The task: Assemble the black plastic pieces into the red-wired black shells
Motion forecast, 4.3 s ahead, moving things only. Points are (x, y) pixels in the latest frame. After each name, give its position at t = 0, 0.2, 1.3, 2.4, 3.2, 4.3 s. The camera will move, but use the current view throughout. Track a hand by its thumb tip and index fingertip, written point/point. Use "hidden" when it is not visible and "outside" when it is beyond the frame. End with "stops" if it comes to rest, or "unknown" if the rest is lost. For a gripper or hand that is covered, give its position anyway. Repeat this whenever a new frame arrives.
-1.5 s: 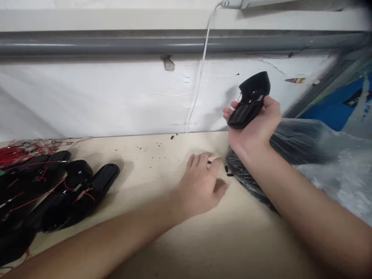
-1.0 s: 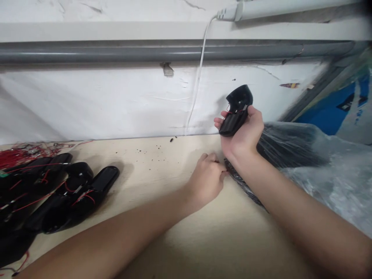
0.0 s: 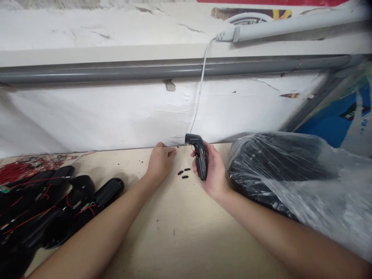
black shell with red wires: (199, 155) (200, 155) (197, 151) (175, 173) (177, 175) (178, 172)
left hand: (174, 151)/(177, 157) (171, 151)/(174, 156) (160, 150)/(162, 144) (161, 152)/(170, 154) (165, 154)/(174, 156) (161, 152)/(171, 153)
right hand: (210, 143)/(196, 142) (206, 144)/(197, 144) (198, 147)/(209, 142) (172, 176)/(174, 152) (173, 182)/(179, 140) (190, 167)/(185, 166)

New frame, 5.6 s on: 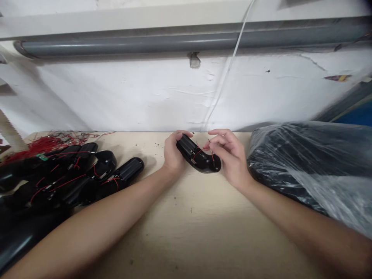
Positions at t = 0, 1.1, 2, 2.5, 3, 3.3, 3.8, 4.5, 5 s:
black shell with red wires: (198, 155) (195, 155) (195, 157) (197, 158) (205, 146) (204, 145) (203, 151) (214, 146) (215, 146)
left hand: (180, 134)/(189, 137) (180, 133)/(188, 136) (182, 132)/(191, 138) (184, 134)/(193, 139) (194, 129)/(195, 143) (194, 130)/(196, 144) (196, 132)/(195, 149) (190, 142)/(189, 130) (202, 141)/(198, 140)
right hand: (207, 147)/(208, 134) (195, 156)/(199, 141) (193, 157)/(195, 137) (195, 155)/(196, 137) (198, 150)/(204, 127) (217, 135)/(208, 126) (202, 156)/(201, 137) (205, 144)/(213, 138) (209, 142)/(213, 138)

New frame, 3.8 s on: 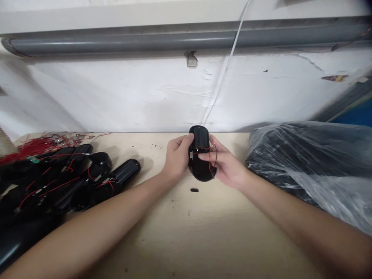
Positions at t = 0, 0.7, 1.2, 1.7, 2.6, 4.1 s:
black shell with red wires: (201, 153) (212, 147) stops
small black plastic piece: hidden hidden (197, 143) (198, 140) (205, 144) hidden
left hand: (194, 133)/(193, 150) (188, 143)/(187, 131) (200, 142)/(196, 141) (201, 140)/(196, 140) (204, 146)/(204, 143) (209, 145)/(210, 142)
right hand: (200, 157)/(198, 137) (203, 145)/(211, 139) (207, 143)/(211, 138) (207, 145)/(207, 139) (207, 144)/(209, 139) (209, 147)/(206, 133)

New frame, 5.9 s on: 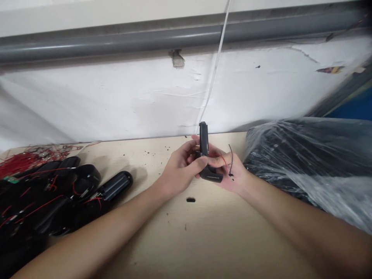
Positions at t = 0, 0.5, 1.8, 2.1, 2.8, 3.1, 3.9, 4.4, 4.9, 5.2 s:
black shell with red wires: (207, 154) (206, 155) (196, 141) (196, 142) (191, 141) (187, 144) (197, 156) stops
left hand: (214, 158)/(211, 148) (214, 158)/(209, 153) (197, 146)/(188, 132) (198, 143)/(191, 137) (188, 135)/(194, 136) (178, 132)/(192, 141) (193, 141)/(210, 150) (193, 142)/(206, 156) (190, 141)/(203, 141) (191, 140)/(199, 155)
right hand: (203, 159)/(190, 140) (204, 161)/(189, 140) (197, 148)/(214, 126) (198, 146)/(210, 130) (204, 139)/(208, 128) (210, 137)/(210, 129) (191, 153)/(204, 130) (189, 153)/(204, 134) stops

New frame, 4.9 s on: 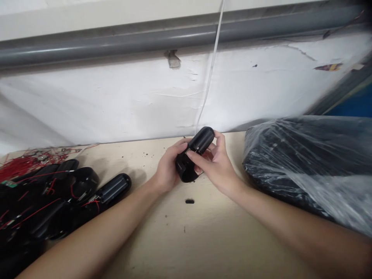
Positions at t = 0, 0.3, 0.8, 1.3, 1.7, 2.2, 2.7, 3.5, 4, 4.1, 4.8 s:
left hand: (187, 142)/(201, 142) (189, 141)/(198, 156) (182, 139)/(191, 155) (182, 140)/(193, 154) (182, 141)/(193, 153) (184, 140)/(194, 155) (186, 139)/(196, 159) (183, 140)/(195, 154) (184, 139)/(196, 156) stops
right hand: (187, 152)/(205, 135) (187, 152)/(205, 136) (192, 148)/(202, 133) (194, 145)/(201, 134) stops

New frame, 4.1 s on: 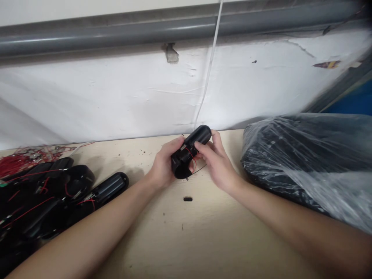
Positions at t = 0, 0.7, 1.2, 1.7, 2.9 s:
right hand: (194, 141)/(200, 138) (194, 142)/(200, 137) (193, 142)/(201, 136) (193, 143)/(201, 136) (197, 148)/(193, 146)

